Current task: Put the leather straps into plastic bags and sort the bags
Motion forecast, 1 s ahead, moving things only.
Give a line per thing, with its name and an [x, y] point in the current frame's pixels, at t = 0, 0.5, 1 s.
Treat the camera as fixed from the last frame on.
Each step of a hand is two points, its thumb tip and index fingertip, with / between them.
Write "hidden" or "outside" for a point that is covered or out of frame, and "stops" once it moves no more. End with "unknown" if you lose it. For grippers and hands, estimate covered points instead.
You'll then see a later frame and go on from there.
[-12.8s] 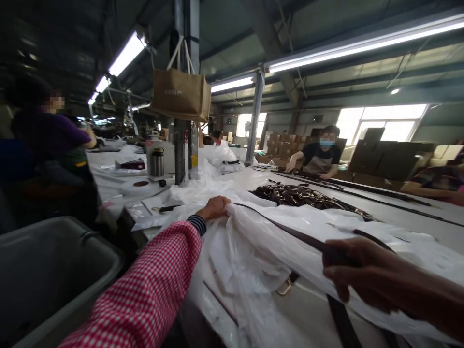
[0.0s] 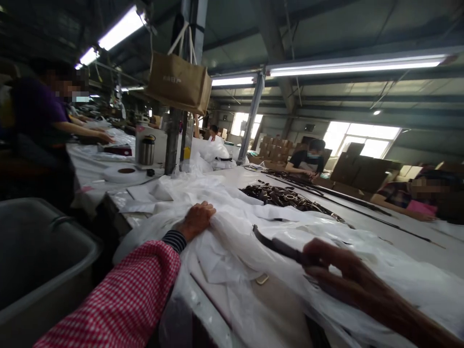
dark leather strap with buckle: [297, 256] [280, 290] [277, 263]
right hand: [310, 271]/[305, 260] [283, 295]/[284, 287] [274, 258]/[270, 249]

